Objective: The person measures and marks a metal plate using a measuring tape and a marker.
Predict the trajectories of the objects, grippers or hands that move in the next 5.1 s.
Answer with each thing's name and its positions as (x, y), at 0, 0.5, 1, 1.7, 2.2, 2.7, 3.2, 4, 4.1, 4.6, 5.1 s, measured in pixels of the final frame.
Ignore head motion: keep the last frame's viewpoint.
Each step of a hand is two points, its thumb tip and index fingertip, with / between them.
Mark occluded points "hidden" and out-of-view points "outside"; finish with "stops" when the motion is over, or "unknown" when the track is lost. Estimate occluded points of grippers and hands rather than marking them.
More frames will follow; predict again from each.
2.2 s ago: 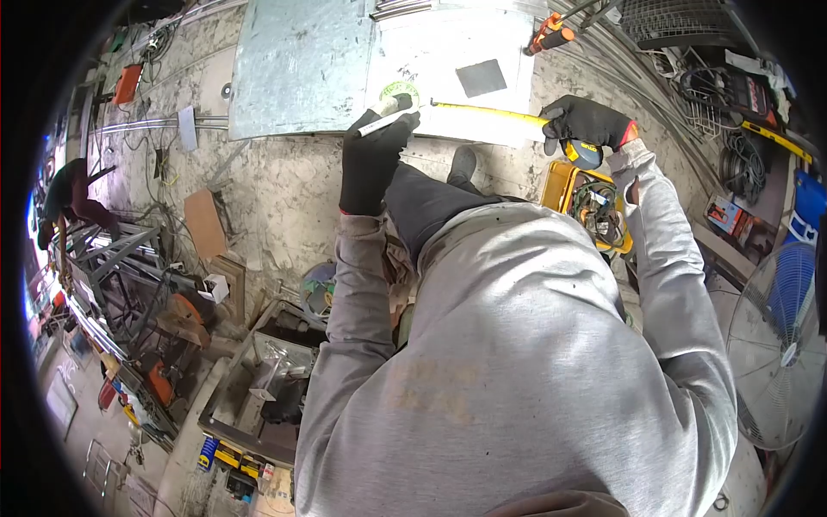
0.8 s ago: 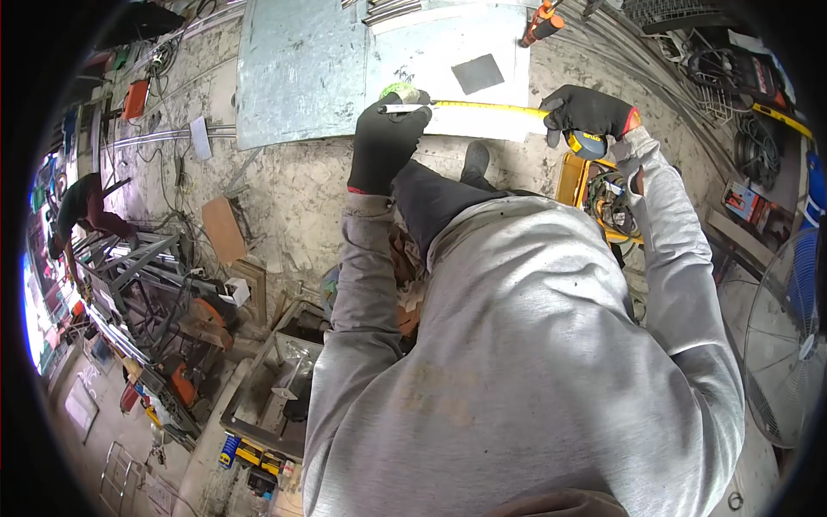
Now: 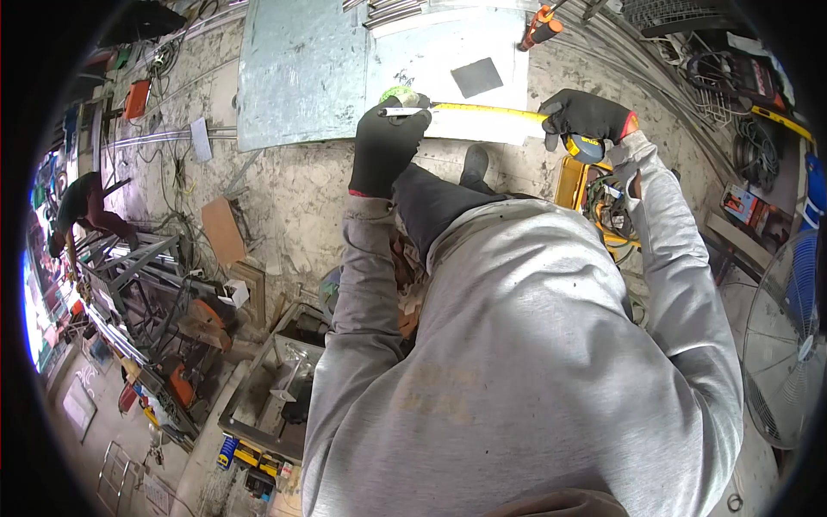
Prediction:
white marker pen: (404, 111) (391, 111) (494, 117) (509, 115) (510, 115) (510, 116) (500, 107) (347, 49) (387, 31) outside outside
yellow and grey tape measure: (585, 147) (583, 148) (582, 148) (579, 149) (576, 148) (574, 148) (574, 148) (603, 175) (604, 171) (605, 253) (589, 275)
left hand: (426, 113)/(427, 105) (420, 116)/(428, 108) (519, 129)/(521, 119) (530, 123)/(527, 112) (531, 125)/(528, 113) (532, 125)/(529, 115) (526, 112)/(532, 109) (357, 60)/(364, 37) (404, 29)/(400, 16) (509, 2)/outside (528, 2)/outside
right hand: (551, 123)/(543, 124) (548, 122)/(542, 125) (555, 123)/(544, 127) (550, 129)/(546, 133) (546, 129)/(540, 130) (545, 127)/(540, 129) (548, 124)/(542, 124) (585, 130)/(572, 140) (585, 124)/(572, 130) (610, 214)/(597, 216) (602, 239)/(592, 235)

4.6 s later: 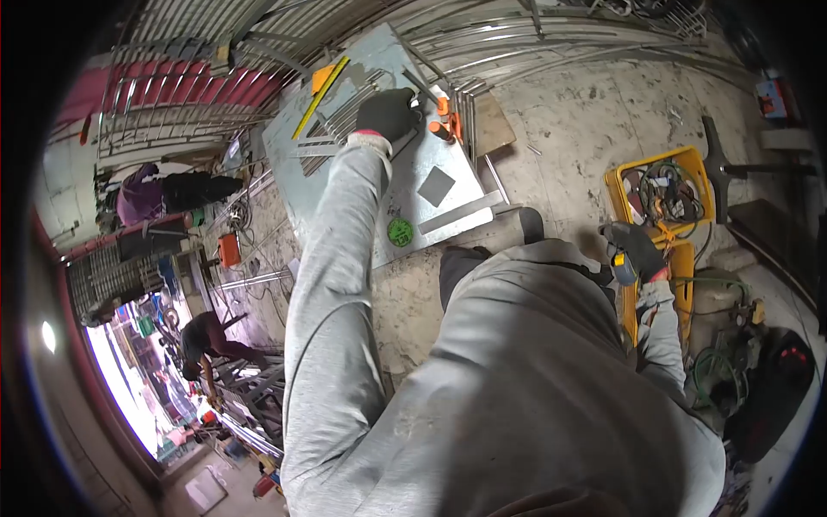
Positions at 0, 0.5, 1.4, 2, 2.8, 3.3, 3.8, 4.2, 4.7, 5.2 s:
white marker pen: (415, 100) (435, 93) (301, 229) (405, 216) (411, 223) stops
yellow and grey tape measure: (624, 268) (627, 294) (583, 214) (527, 206) (532, 215) (526, 223) stops
flat metal strip: hidden hidden (359, 172) (453, 197) stops
left hand: (417, 114)/(413, 100) (433, 100)/(435, 89) (309, 211)/(317, 207) (410, 215)/(403, 214) (423, 228)/(413, 204) (414, 232)/(406, 211) stops
right hand: (610, 228)/(603, 236) (625, 253)/(616, 253) (556, 175)/(550, 181) (496, 181)/(493, 184) (503, 187)/(503, 193) (499, 183)/(500, 189) (506, 193)/(502, 190) (509, 194)/(505, 186) stops

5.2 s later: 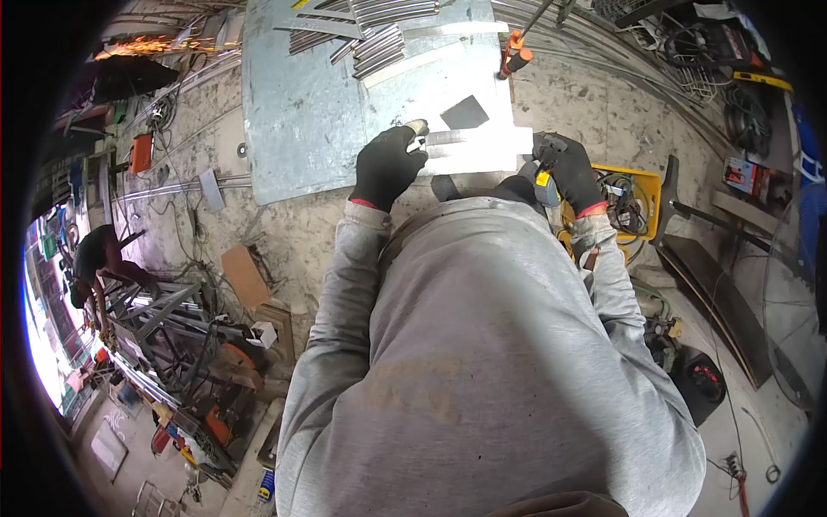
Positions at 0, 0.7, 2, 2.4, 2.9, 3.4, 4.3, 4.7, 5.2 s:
white marker pen: (415, 145) (415, 144) (370, 153) (397, 175) (404, 174) (401, 174) (381, 164) (384, 151) (386, 141)
flat metal strip: (478, 136) (455, 137) stops
left hand: (422, 152)/(422, 126) (420, 151)/(422, 125) (353, 115)/(377, 111) (379, 144)/(407, 147) (389, 144)/(414, 149) (383, 144)/(411, 148) (354, 141)/(392, 146) (393, 148)/(395, 131) (399, 140)/(401, 127)
right hand: (538, 148)/(533, 142) (473, 162)/(469, 132) (478, 154)/(471, 146) (473, 151)/(470, 148) (473, 153)/(472, 147) (474, 152)/(472, 145) (478, 155)/(470, 141) (483, 161)/(474, 133) (472, 170)/(468, 134)

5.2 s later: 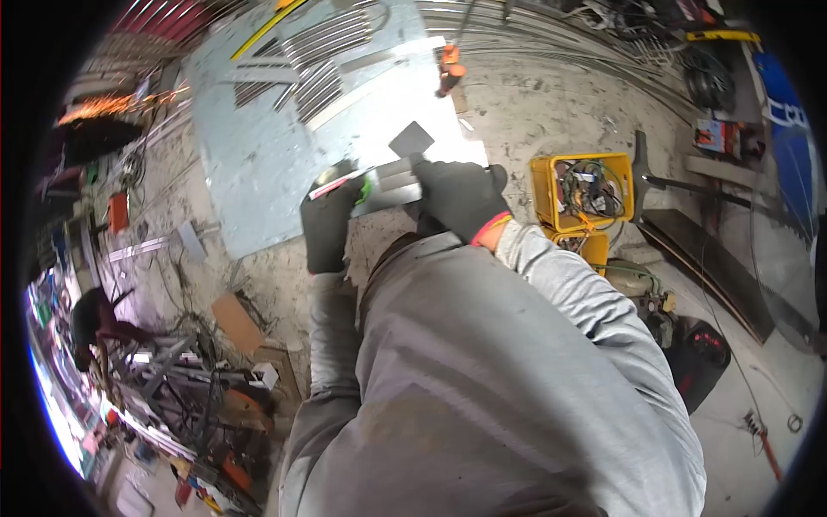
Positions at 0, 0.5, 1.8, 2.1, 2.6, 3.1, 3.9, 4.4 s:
white marker pen: (336, 184) (349, 182) (352, 180) (321, 179) (413, 157) (440, 150) stops
flat metal strip: (404, 165) (404, 165) (404, 167) (407, 165) (455, 155) (469, 155) stops
left hand: (348, 181)/(349, 167) (362, 189)/(363, 185) (366, 190)/(368, 182) (339, 178)/(348, 167) (431, 168)/(439, 166) (460, 158)/(454, 149) (458, 167)/(459, 159) (455, 170)/(459, 162)
right hand: (425, 196)/(416, 160) (428, 182)/(417, 167) (426, 179)/(423, 173) (433, 177)/(423, 164) (496, 155)/(488, 156) (485, 155)/(477, 158) stops

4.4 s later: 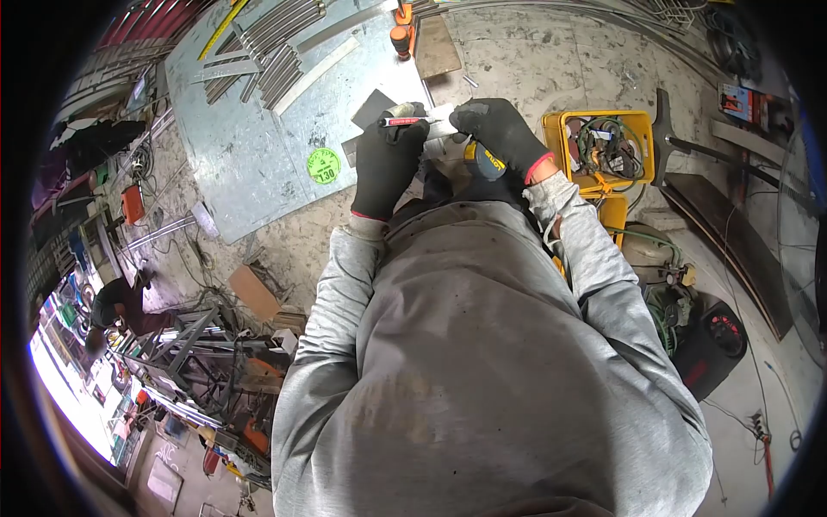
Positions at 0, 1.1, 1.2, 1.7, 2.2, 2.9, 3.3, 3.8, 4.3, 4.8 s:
white marker pen: (406, 121) (366, 114) (363, 114) (366, 131) (362, 148) (258, 213) (262, 204) (269, 181) (270, 195) (278, 194)
yellow and grey tape measure: (486, 159) (537, 149) (530, 140) (447, 77) (433, 51) hidden hidden hidden hidden hidden
flat metal strip: (438, 116) (423, 120) (419, 123) (410, 151) (415, 160) (398, 128) stops
left hand: (420, 139)/(425, 129) (395, 112)/(402, 103) (392, 114)/(398, 107) (376, 150)/(384, 134) (384, 172)/(376, 147) (251, 213)/(267, 193) (268, 201)/(281, 183) (274, 174)/(284, 152) (249, 187)/(263, 164) (255, 185)/(270, 170)
right hand: (456, 120)/(451, 123) (544, 111)/(524, 121) (541, 113)/(523, 123) (449, 71)/(449, 64) (431, 66)/(421, 55) (473, 105)/(455, 119) (453, 97)/(446, 108) (461, 95)/(452, 114) (493, 117)/(472, 126) (473, 108)/(455, 117)

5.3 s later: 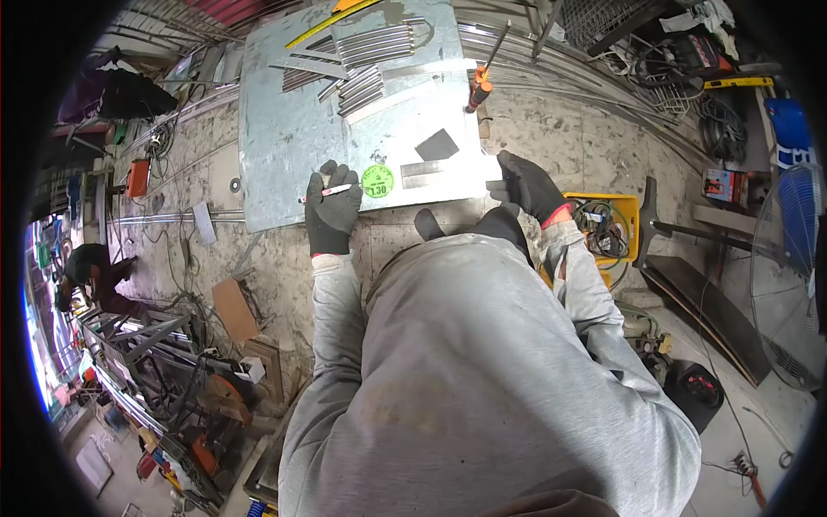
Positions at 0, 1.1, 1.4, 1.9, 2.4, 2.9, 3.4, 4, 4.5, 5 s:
white marker pen: (332, 191) (402, 145) (353, 82) (358, 72) (368, 126) (379, 180) (391, 179) stops
flat metal strip: (450, 164) (438, 136) (382, 66) (385, 58) (450, 64) (433, 66) stops
flat metal strip: (429, 69) (429, 69) (429, 69) (471, 57) (559, 153) (452, 163) stops
left hand: (315, 175)/(330, 166) (410, 152)/(404, 133) (368, 87)/(357, 84) (370, 76)/(359, 82) (427, 71)/(420, 66) (390, 185)/(383, 171) (398, 187)/(391, 168) (396, 186)/(387, 178) (396, 184)/(395, 168) (394, 184)/(393, 167)
right hand: (505, 152)/(492, 161) (490, 140)/(481, 142) (526, 96)/(514, 100) (519, 63)/(516, 69) (595, 182)/(584, 191) (504, 146)/(497, 151) (508, 156)/(495, 162) (508, 166)/(495, 164) (508, 165)/(515, 176) (513, 165)/(499, 168)

